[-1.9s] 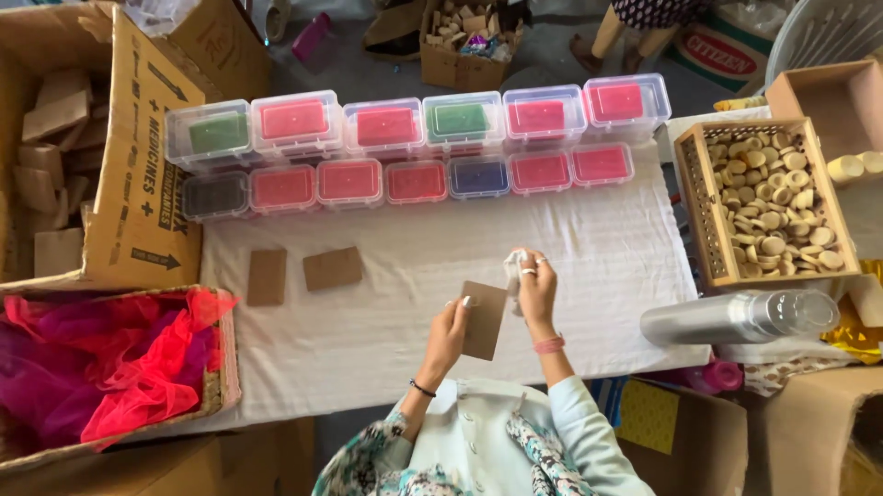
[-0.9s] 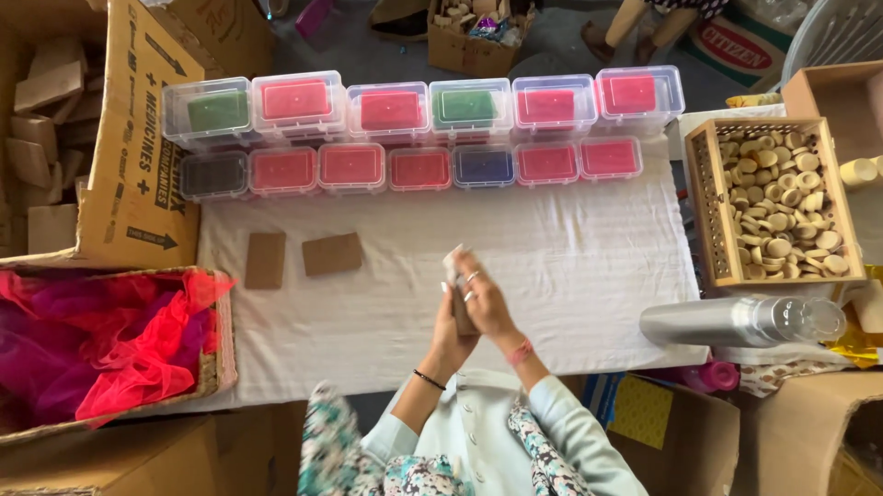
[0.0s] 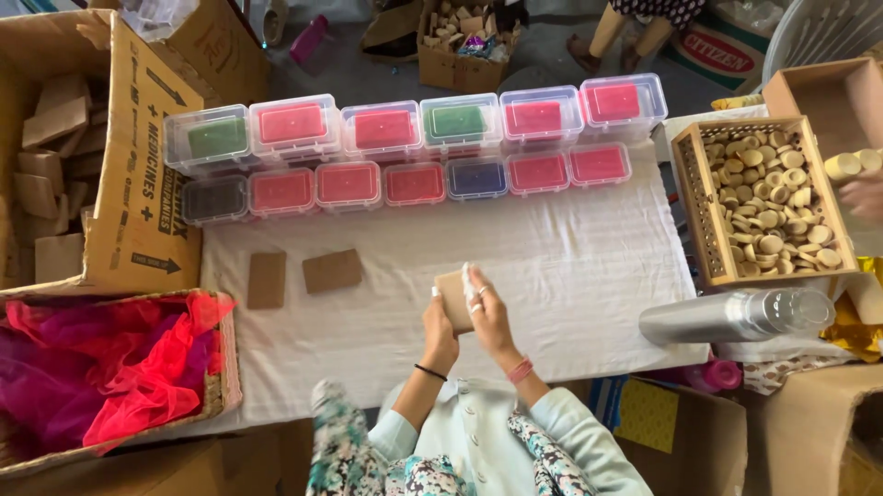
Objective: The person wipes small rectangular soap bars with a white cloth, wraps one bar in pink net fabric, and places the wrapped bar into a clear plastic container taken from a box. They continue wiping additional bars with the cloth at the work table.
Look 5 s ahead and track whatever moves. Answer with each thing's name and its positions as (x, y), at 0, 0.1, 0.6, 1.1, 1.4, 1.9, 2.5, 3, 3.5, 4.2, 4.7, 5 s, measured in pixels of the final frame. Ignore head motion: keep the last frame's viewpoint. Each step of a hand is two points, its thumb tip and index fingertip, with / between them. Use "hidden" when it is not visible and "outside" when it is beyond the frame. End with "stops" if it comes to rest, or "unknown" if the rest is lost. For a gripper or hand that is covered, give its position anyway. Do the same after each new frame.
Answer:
white wiping cloth: (469, 285) (460, 301) (498, 325) (517, 323) (502, 322) (506, 312) (476, 272) (468, 277) (459, 293) (466, 274) (466, 263) (446, 274)
brown rectangular bar: (455, 300) (443, 298) (466, 281) (484, 273) stops
brown rectangular bar: (333, 270) (333, 270) (333, 270) (332, 265) (339, 279) (347, 304) (458, 315) (452, 318) (435, 304) (449, 317) (448, 313) (436, 310)
left hand: (433, 292)/(451, 289) (419, 294)/(437, 292) (465, 285)/(464, 277) (375, 271)/(341, 234) (365, 306)/(341, 260) (374, 319)/(346, 282) (443, 287)/(465, 272) (435, 288)/(465, 279) (419, 274)/(460, 274) (431, 284)/(470, 281) (431, 285)/(460, 279) (427, 285)/(451, 272)
right hand: (477, 295)/(476, 267) (469, 312)/(460, 285) (500, 333)/(490, 313) (540, 311)/(526, 305) (516, 317)/(509, 304) (531, 304)/(521, 301) (473, 306)/(465, 273) (468, 303)/(461, 271) (464, 320)/(453, 286) (463, 303)/(454, 272) (462, 286)/(454, 256) (454, 315)/(435, 278)

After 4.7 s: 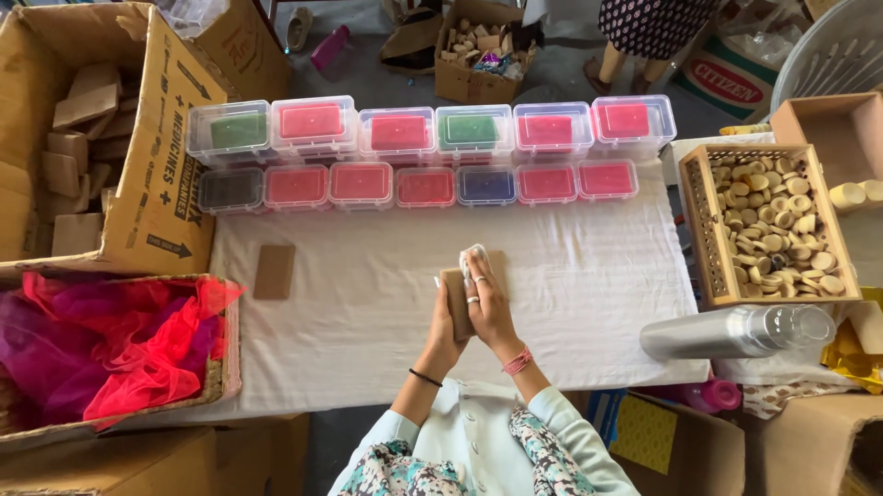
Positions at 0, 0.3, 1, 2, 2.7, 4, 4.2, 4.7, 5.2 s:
white wiping cloth: (475, 263) (455, 272) (475, 291) (459, 286) (478, 296) (466, 288) (475, 288) (465, 279) (481, 277)
brown rectangular bar: (458, 303) (447, 300) (454, 296) (465, 322) (458, 299) (465, 316) (460, 301) (478, 314) (466, 303)
left hand: (439, 285)/(466, 281) (434, 284)/(457, 274) (444, 282)/(456, 283) (447, 298)/(465, 287) (438, 283)/(451, 289) (458, 294)/(471, 283) (444, 291)/(469, 284) (461, 299)/(472, 295) (451, 294)/(462, 294)
right hand: (469, 285)/(463, 255) (460, 313)/(444, 275) (480, 296)/(480, 278) (461, 286)/(462, 256) (482, 296)/(474, 286) (470, 294)/(470, 265) (482, 291)/(483, 264) (477, 265)/(471, 266) (505, 264)/(480, 265)

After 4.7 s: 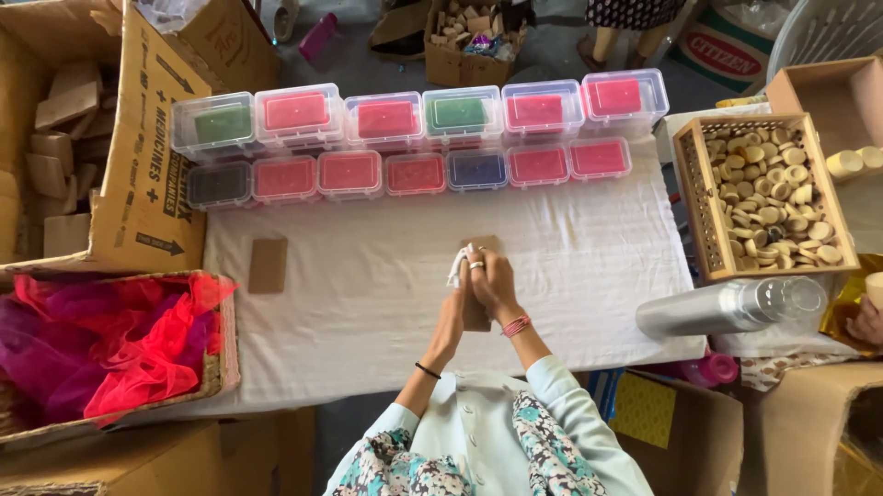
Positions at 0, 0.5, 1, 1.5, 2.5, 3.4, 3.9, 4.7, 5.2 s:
white wiping cloth: (459, 266) (476, 264) (459, 307) (458, 304) (460, 255) (538, 291) stops
brown rectangular bar: (483, 248) (483, 248) (483, 248) (483, 248) (483, 248) (478, 261) (491, 268) (454, 284) (450, 282)
brown rectangular bar: (475, 302) (463, 290) (425, 282) (422, 280) (452, 299) (448, 292) stops
left hand: (458, 286)/(469, 283) (447, 282)/(459, 281) (409, 280)/(419, 281) (409, 284)/(417, 276) (422, 274)/(460, 274) (428, 283)/(440, 279) (434, 278)/(457, 280) (430, 280)/(454, 278) (441, 281)/(452, 270)
right hand: (471, 252)/(466, 253) (500, 251)/(476, 252) (466, 305)/(463, 293) (462, 322)/(453, 306) (462, 286)/(456, 253) (504, 276)/(487, 267) (502, 294)/(497, 275) (456, 317)/(459, 297) (460, 311)/(461, 286)

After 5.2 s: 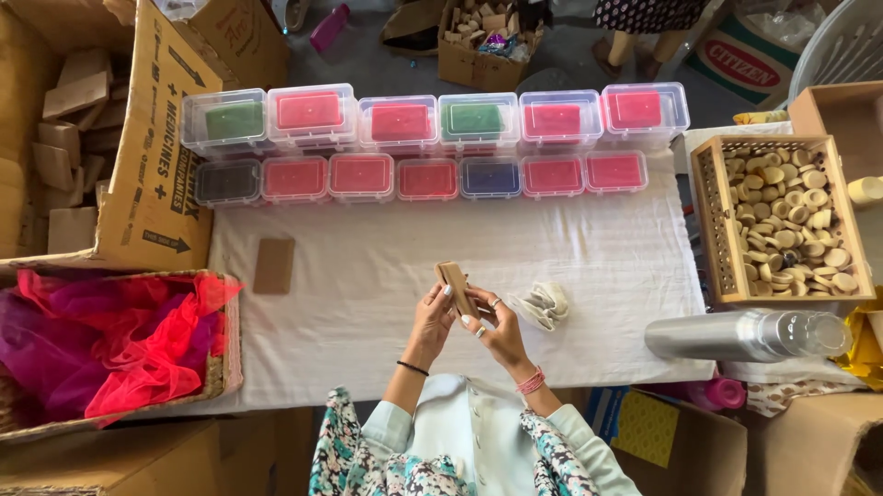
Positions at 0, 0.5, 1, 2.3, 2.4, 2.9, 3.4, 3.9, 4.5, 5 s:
white wiping cloth: (544, 304) (544, 304) (544, 304) (471, 297) (489, 290) (488, 318) (500, 310) (483, 284) (526, 293) (532, 297)
brown rectangular bar: (459, 292) (459, 290) (461, 293) (463, 321) (460, 298) (444, 290) (464, 300) (460, 307) (463, 298) (465, 311)
brown rectangular bar: (453, 295) (452, 293) (454, 296) (458, 320) (456, 300) (440, 292) (461, 302) (457, 309) (462, 301) (464, 314)
left hand: (447, 286)/(458, 274) (453, 289)/(459, 276) (452, 289)/(459, 277) (469, 314)/(454, 273) (468, 301)/(449, 270) (430, 284)/(435, 277) (427, 283)/(445, 279) (460, 296)/(458, 277) (440, 297)/(434, 277) (441, 300)/(443, 284)
right hand: (466, 318)/(467, 292) (468, 319)/(469, 290) (469, 319)/(468, 293) (489, 313)/(473, 289) (501, 304)/(488, 280) (494, 326)/(476, 305) (498, 311)/(490, 286) (483, 312)/(470, 286) (514, 310)/(524, 266) (472, 341)/(473, 290)

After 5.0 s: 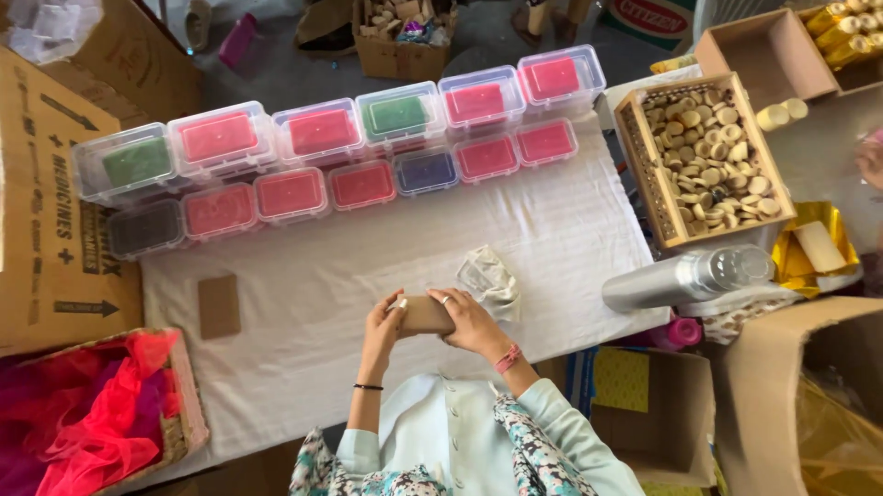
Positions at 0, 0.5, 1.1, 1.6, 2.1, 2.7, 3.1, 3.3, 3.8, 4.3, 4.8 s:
brown rectangular bar: (426, 314) (415, 310) (419, 310) (422, 295) (425, 296) (430, 295) stops
brown rectangular bar: (426, 317) (411, 312) (415, 313) (421, 299) (424, 299) (430, 299) stops
pink net fabric: outside outside outside outside outside outside outside outside outside outside (377, 294)
left hand: (401, 307)/(402, 290) (407, 306)/(398, 279) (413, 309)/(403, 278) (405, 316)/(385, 300) (393, 334)/(390, 324) (391, 346)/(387, 337) (230, 367)/(219, 355) (153, 387)/(138, 376) outside outside (383, 377)/(385, 373)
right hand: (439, 342)/(431, 292) (419, 339)/(422, 302) (430, 337)/(426, 308) (430, 317)/(436, 275) (431, 319)/(440, 277) (429, 318)/(446, 281) (446, 331)/(469, 299) (454, 341)/(467, 311) (453, 341)/(464, 312) (464, 347)/(466, 317) (453, 353)/(441, 327)

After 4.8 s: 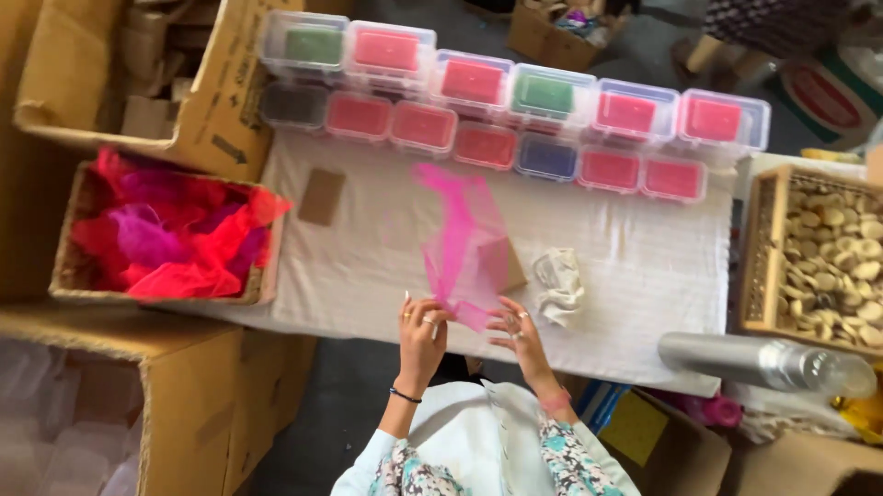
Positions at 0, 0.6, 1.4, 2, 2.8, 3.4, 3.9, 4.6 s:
pink net fabric: (462, 245) (472, 280) (477, 214) (452, 269) (455, 263) (452, 265) (451, 265) (458, 244)
left hand: (443, 319)/(449, 316) (437, 303)/(419, 284) (408, 219)/(401, 217) (405, 296)/(398, 285) (473, 294)/(459, 243) (469, 298)/(453, 245) (471, 295)/(456, 243) (474, 269)/(462, 231)
right hand: (508, 327)/(503, 300) (494, 316)/(497, 308) (529, 240)/(529, 235) (496, 298)/(497, 296) (506, 297)/(502, 298) (502, 277)/(526, 253) (496, 281)/(526, 249) (502, 274)/(484, 255)

